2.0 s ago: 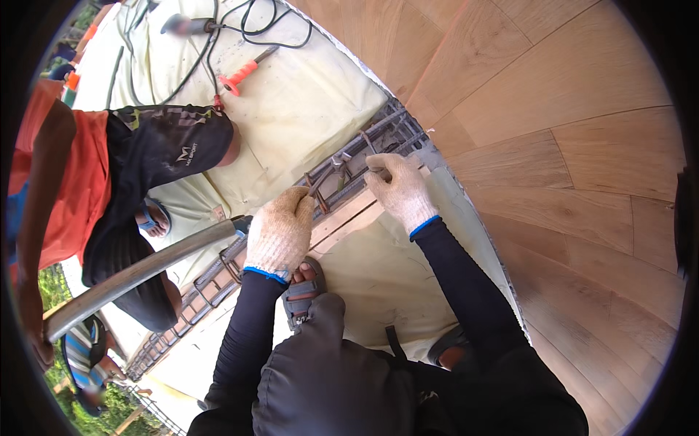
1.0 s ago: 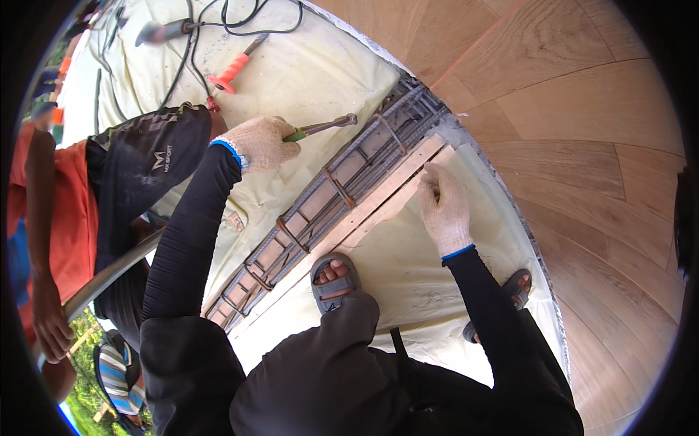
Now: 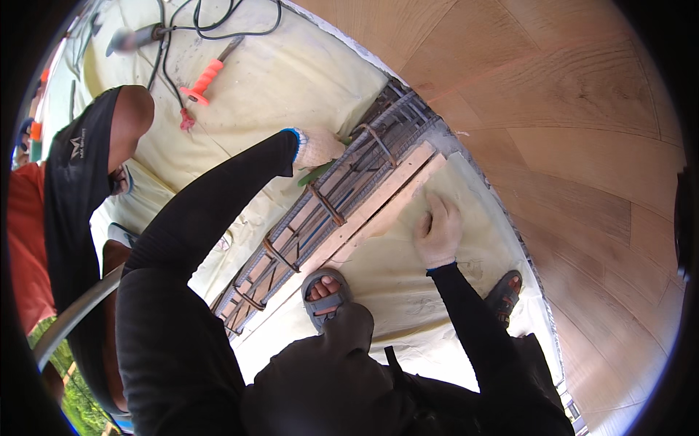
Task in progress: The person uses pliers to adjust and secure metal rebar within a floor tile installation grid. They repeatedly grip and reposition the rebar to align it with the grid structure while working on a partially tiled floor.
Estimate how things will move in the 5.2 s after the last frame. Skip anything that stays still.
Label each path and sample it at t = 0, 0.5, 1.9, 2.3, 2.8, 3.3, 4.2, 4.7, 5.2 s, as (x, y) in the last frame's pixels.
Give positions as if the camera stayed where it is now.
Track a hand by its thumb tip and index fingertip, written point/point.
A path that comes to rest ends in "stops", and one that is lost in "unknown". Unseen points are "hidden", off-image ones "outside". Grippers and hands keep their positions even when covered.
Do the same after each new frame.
green-handled pliers: (322, 169) (337, 184) hidden hidden hidden hidden hidden hidden hidden
left hand: (345, 164)/(342, 166) (321, 207)/(298, 214) (359, 145)/(358, 144) (365, 141)/(362, 140) (372, 150)/(362, 143) (380, 152)/(383, 148) (375, 164)/(380, 158) (389, 153)/(385, 155) (395, 145)/(382, 140)

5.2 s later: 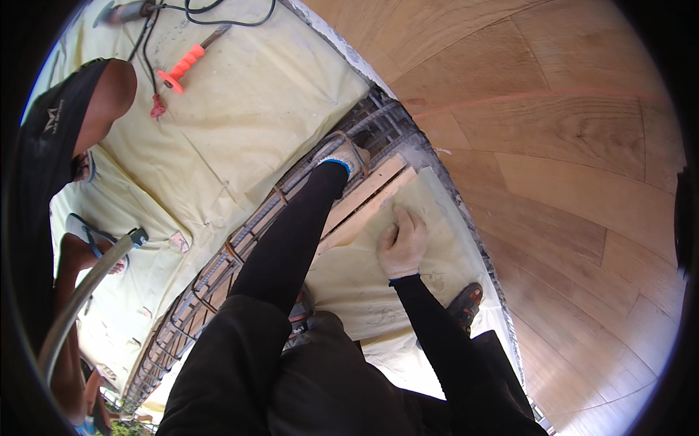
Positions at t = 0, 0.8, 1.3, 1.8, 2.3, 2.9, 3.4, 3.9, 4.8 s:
left hand: (364, 154)/(350, 148) (351, 147)/(342, 142) (347, 153)/(341, 151) (353, 151)/(346, 149) (355, 152)/(350, 152) (357, 141)/(350, 139) (313, 144)/(306, 144) (356, 147)/(339, 146) (336, 149)/(330, 153)
right hand: (392, 227)/(398, 207) (393, 228)/(398, 207) (392, 227)/(397, 206) (393, 229)/(398, 208) (390, 227)/(395, 208) (410, 252)/(410, 236) (373, 230)/(370, 218) (388, 205)/(389, 197) (388, 209)/(386, 198)

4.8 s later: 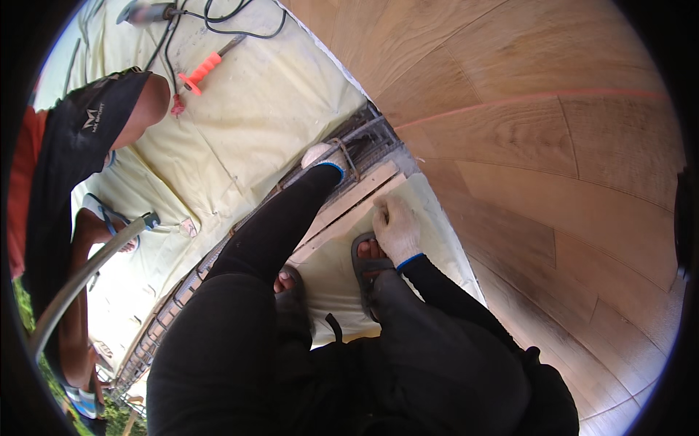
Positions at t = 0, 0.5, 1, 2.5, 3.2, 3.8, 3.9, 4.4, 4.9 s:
green-handled pliers: hidden hidden hidden (339, 169) (336, 170) (334, 170) (341, 172) (323, 170) (329, 167)
left hand: (338, 153)/(333, 156) (348, 156)/(335, 156) (336, 157)/(329, 160) (335, 148)/(335, 143) (341, 176)/(326, 180) (329, 162)/(328, 162) (328, 154)/(325, 161) (306, 155)/(312, 164) (317, 148)/(314, 148)
right hand: (381, 210)/(379, 200) (380, 211)/(379, 202) (367, 166)/(365, 159) (342, 140)/(346, 136) (342, 154)/(346, 150) (333, 147)/(332, 142) (340, 152)/(338, 144) (329, 159)/(324, 150) (331, 152)/(324, 140)

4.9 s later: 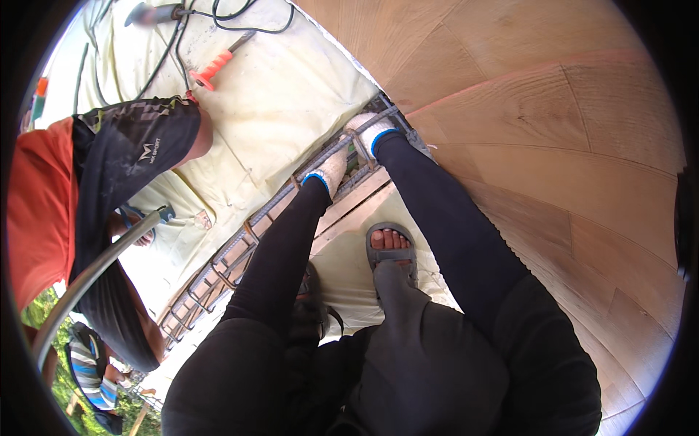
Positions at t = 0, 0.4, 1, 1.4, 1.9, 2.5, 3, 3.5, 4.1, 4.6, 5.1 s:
green-handled pliers: (353, 159) (357, 161) (378, 152) (365, 152) (348, 154) (365, 151) hidden hidden hidden (364, 156) (362, 155)
left hand: (341, 140)/(339, 140) (354, 137)/(358, 147) (376, 160)/(367, 169) (363, 168)/(347, 167) (366, 161)/(340, 158) (381, 157)/(362, 159) (377, 173)/(369, 165) (378, 160)/(371, 157) (376, 161)/(370, 164) (361, 160)/(348, 145) (374, 165)/(352, 144)
right hand: (355, 144)/(349, 132) (366, 145)/(363, 139) (407, 235)/(407, 222) (371, 157)/(365, 149) (369, 155)/(369, 152) (374, 141)/(379, 131) (370, 133)/(378, 126) (383, 129)/(388, 128) (431, 226)/(434, 208) (377, 149)/(379, 148) (370, 145)/(374, 141)

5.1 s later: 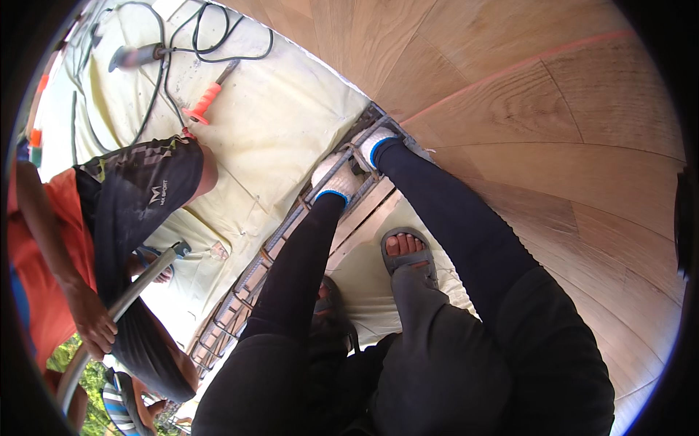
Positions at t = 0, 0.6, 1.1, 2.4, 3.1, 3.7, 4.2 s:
left hand: (369, 175)/(344, 158) (358, 162)/(342, 164) (324, 160)/(338, 169) (370, 176)/(344, 169) (358, 171)/(352, 165) (360, 171)/(369, 165) (365, 181)/(362, 181)
right hand: (362, 156)/(364, 151) (362, 148)/(365, 144) (353, 147)/(356, 143) (348, 149)/(350, 145) (345, 152)/(347, 148) (365, 146)/(370, 143) (415, 248)/(414, 229)

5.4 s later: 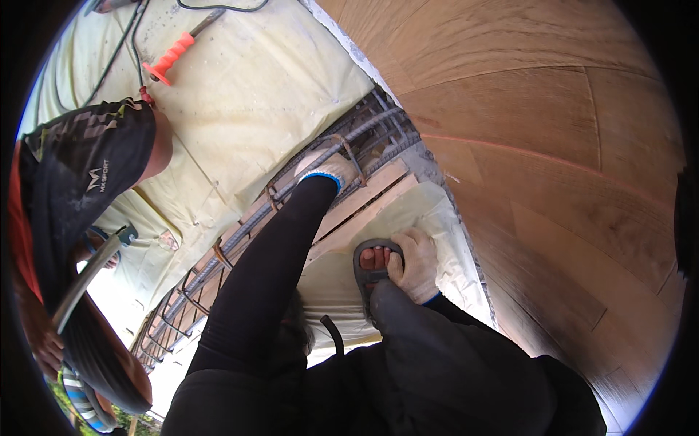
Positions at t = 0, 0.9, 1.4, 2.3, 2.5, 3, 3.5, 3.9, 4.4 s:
left hand: (349, 165)/(328, 163) (350, 170)/(347, 170) (347, 170)/(346, 171) (347, 170)/(346, 167) (352, 168)/(352, 168) (348, 155)/(348, 152) (351, 162)/(349, 157) (351, 163)/(349, 158) (353, 153)/(347, 148)

